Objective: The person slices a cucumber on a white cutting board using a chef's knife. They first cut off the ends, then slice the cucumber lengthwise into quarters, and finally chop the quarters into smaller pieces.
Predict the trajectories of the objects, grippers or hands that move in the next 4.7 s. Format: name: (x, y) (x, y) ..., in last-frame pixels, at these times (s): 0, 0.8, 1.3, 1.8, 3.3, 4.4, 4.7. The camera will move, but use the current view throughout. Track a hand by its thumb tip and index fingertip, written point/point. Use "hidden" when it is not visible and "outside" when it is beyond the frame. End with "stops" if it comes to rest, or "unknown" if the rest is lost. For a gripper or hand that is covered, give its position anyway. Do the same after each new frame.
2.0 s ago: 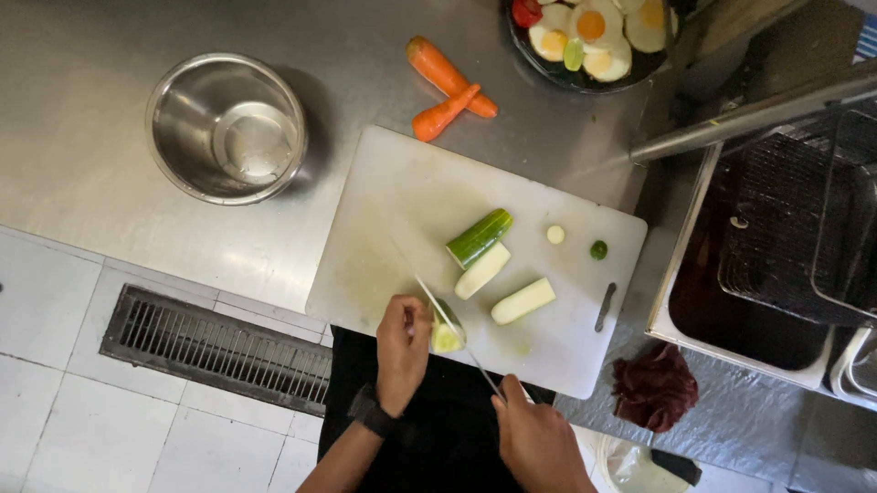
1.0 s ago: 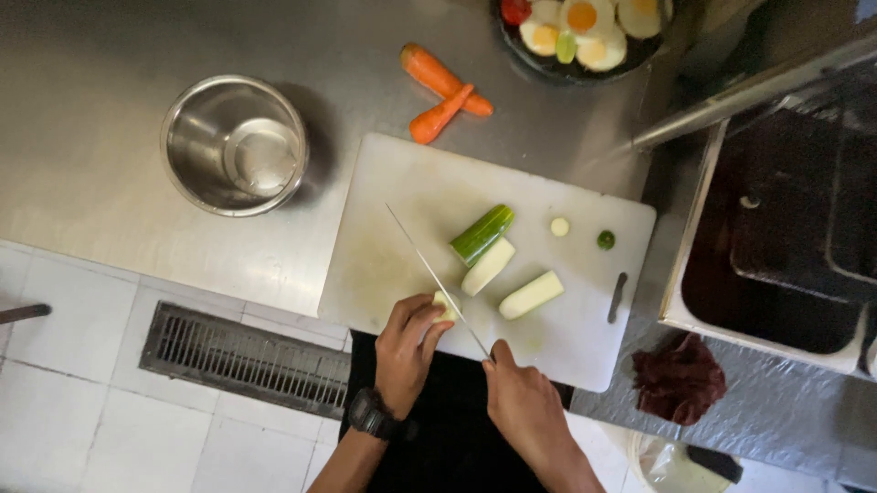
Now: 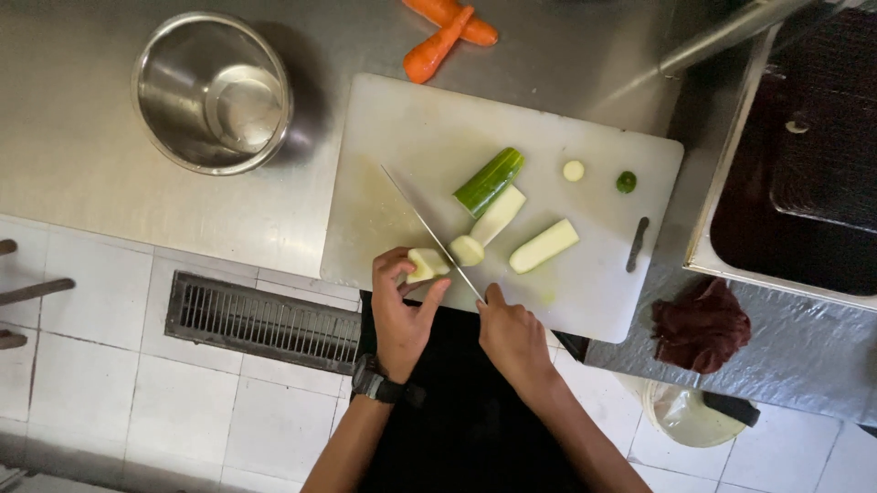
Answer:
chef's knife: (441, 246) (549, 325) (615, 323) (582, 216) (541, 290) (493, 271) (486, 269)
cucumber core piece: (426, 264) (508, 163) (617, 174) stops
cucumber half: (489, 181) (489, 181) (489, 181) (476, 187) (384, 241) (455, 257) (436, 258)
narrow pale cucumber slice: (467, 249) (503, 216) stops
left hand: (446, 276)/(412, 271) (531, 175)/(530, 151) (600, 156)/(617, 127) (482, 213)/(458, 184) (369, 230)/(401, 242) (425, 242)/(464, 261) (416, 250)/(450, 256)
right hand: (480, 304)/(488, 308) (584, 398)/(594, 395) (618, 395)/(629, 407) (592, 285)/(600, 287) (566, 360)/(583, 353) (539, 342)/(551, 345) (529, 340)/(539, 337)

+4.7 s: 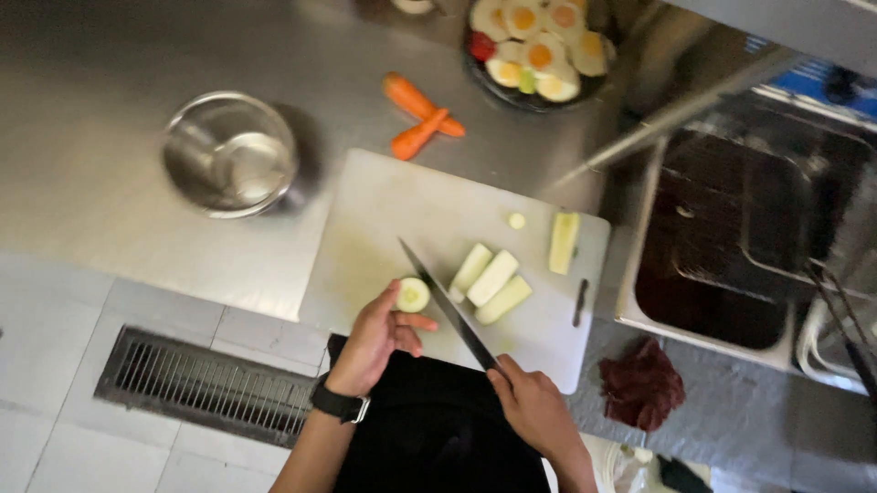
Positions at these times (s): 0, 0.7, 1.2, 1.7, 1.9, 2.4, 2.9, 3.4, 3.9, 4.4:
chef's knife: (454, 312) (457, 312) (451, 313) (447, 312) (441, 307) (404, 270) (426, 292) (413, 279) (393, 254) (407, 273)
cucumber half: (411, 294) (405, 292) (407, 293) (404, 292) (402, 291) (405, 292) (407, 288) (406, 289) (400, 283) (394, 282)
left hand: (395, 285)/(423, 294) (408, 324)/(373, 264) (415, 314)/(403, 274) (412, 308)/(397, 279) (411, 307)/(394, 278) (412, 305)/(397, 278) (412, 303)/(398, 274) (407, 304)/(399, 274) (405, 299)/(386, 266) (398, 299)/(381, 263)
right hand: (490, 376)/(498, 376) (496, 379)/(502, 371) (501, 383)/(504, 372) (499, 387)/(504, 377) (493, 381)/(500, 375) (456, 336)/(460, 321) (472, 364)/(482, 362) (454, 352)/(464, 349) (436, 313)/(441, 311) (441, 334)/(447, 327)

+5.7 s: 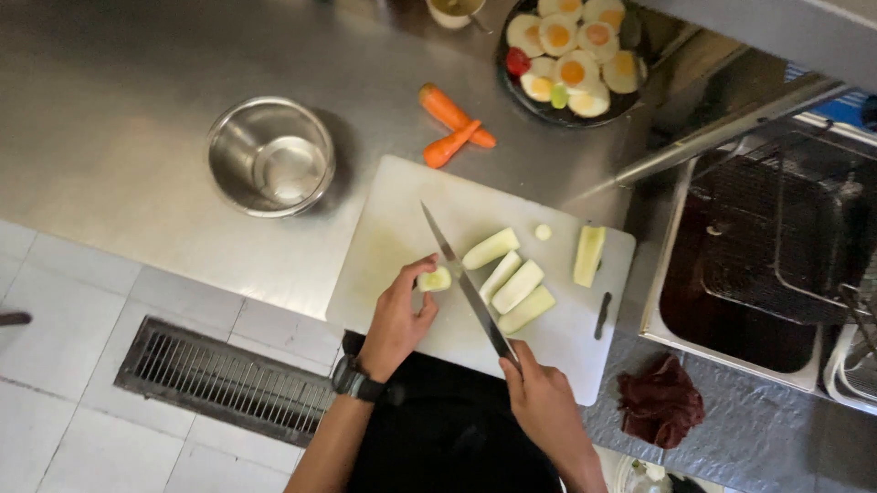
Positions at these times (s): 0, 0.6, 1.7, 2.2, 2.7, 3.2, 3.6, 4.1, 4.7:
chef's knife: (471, 290) (459, 295) (437, 267) (436, 265) (439, 265) (463, 280) (461, 284) (455, 296) (449, 299)
light green cucumber slice: hidden hidden hidden hidden (454, 268) (490, 263) stops
left hand: (427, 297)/(434, 268) (423, 287)/(429, 269) (427, 283)/(430, 257) (429, 285)/(424, 259) (430, 289)/(425, 263) (413, 293)/(436, 255) (427, 294)/(434, 267) (429, 301)/(428, 287) (426, 301)/(428, 286)
right hand: (502, 367)/(507, 346) (502, 376)/(505, 360) (476, 340)/(484, 333) (472, 330)/(477, 323) (468, 321)/(472, 318) (486, 340)/(496, 333) (494, 358)/(502, 353) (490, 372)/(502, 372) (488, 377)/(501, 377)

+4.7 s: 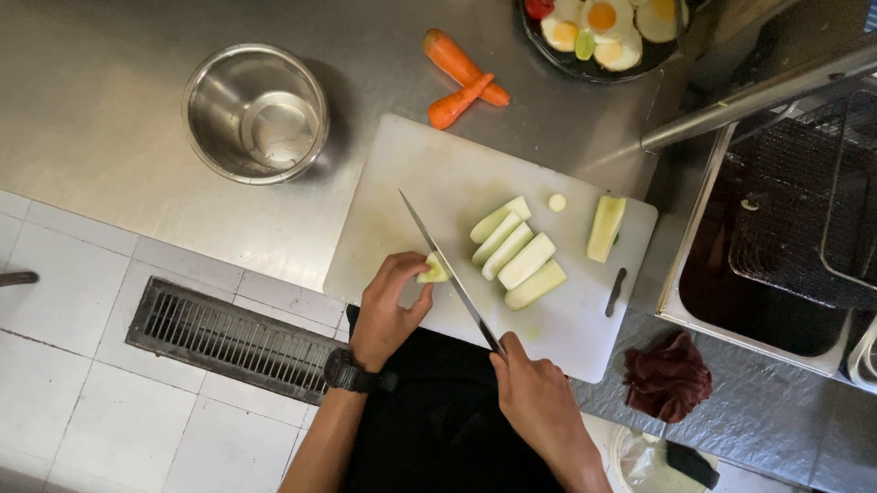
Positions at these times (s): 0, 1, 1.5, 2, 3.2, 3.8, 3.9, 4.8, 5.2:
chef's knife: (454, 278) (452, 277) (431, 266) (454, 279) (634, 323) (637, 305) (626, 290) (440, 250) (442, 257)
cucumber half: (433, 270) (433, 263) (431, 272) (400, 272) (582, 236) stops
green-skinned cucumber slice: hidden hidden (466, 259) (466, 259) (466, 259) (477, 256) (472, 252) (431, 274) (436, 269)
left hand: (428, 283)/(430, 267) (431, 274)/(433, 262) (432, 282)/(430, 271) (399, 280)/(375, 264) (592, 209)/(590, 199) (486, 245)/(466, 225) (471, 274)/(464, 243) (431, 288)/(430, 282) (432, 281)/(424, 285)
right hand: (493, 361)/(506, 361) (490, 360)/(504, 358) (466, 329)/(473, 324) (487, 343)/(502, 360) (608, 388)/(604, 398) (607, 377)/(612, 383) (600, 367)/(602, 359) (473, 323)/(473, 310) (476, 334)/(480, 325)

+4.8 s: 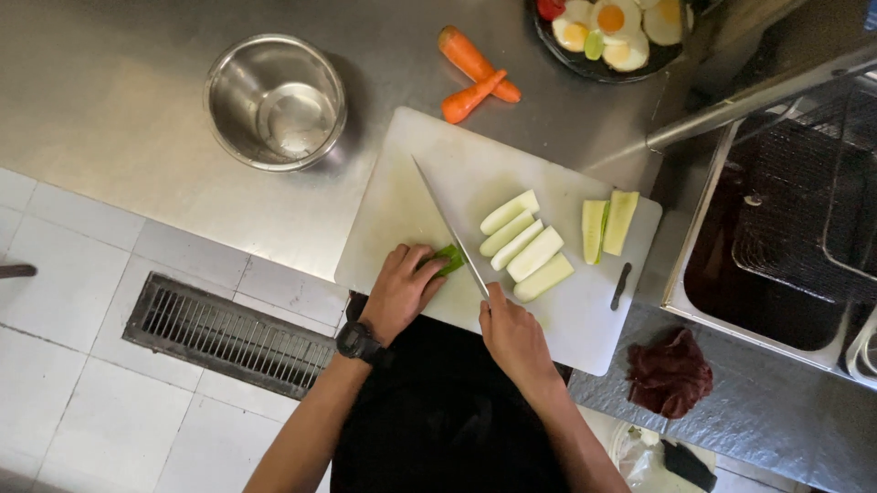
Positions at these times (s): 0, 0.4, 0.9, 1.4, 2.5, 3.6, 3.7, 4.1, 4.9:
chef's knife: (455, 237) (455, 245) (435, 210) (439, 226) (430, 218) (425, 220) (436, 239) (441, 244) (419, 220)
green-skinned cucumber slice: (445, 260) (449, 256) (450, 254) (452, 246) (457, 249) stops
right hand: (486, 309)/(486, 297) (488, 320)/(492, 312) (471, 278)/(475, 272) (474, 300)/(477, 287) (471, 290)/(474, 281) (471, 295)/(471, 275) (482, 319)/(482, 297) (491, 321)/(488, 305) (466, 291)/(467, 275)

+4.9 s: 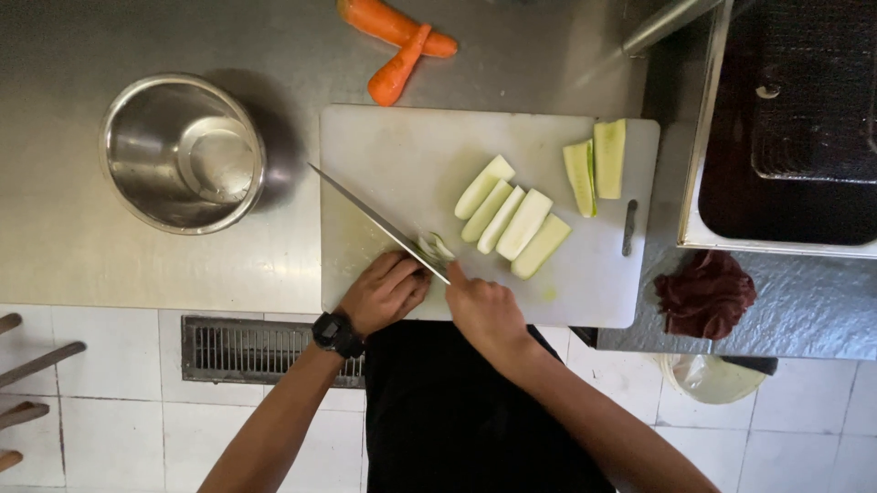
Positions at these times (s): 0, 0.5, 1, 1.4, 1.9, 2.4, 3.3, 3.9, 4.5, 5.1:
chef's knife: (386, 229) (403, 248) (392, 237) (384, 233) (403, 254) (392, 243) (399, 255) (381, 243) (400, 259) (393, 258)
left hand: (427, 277)/(414, 287) (433, 278)/(415, 291) (429, 278)/(411, 290) (430, 278)/(412, 294) (421, 278)/(407, 294) (420, 283)/(408, 290) (423, 297)/(419, 292) (412, 301)/(423, 288) stops
right hand: (459, 290)/(456, 271) (474, 318)/(473, 303) (469, 300)/(462, 279) (464, 296)/(455, 275) (476, 323)/(472, 298) (464, 303)/(465, 283) (472, 322)/(471, 299) (459, 301)/(458, 290) (476, 321)/(475, 310) (471, 321)/(468, 313)

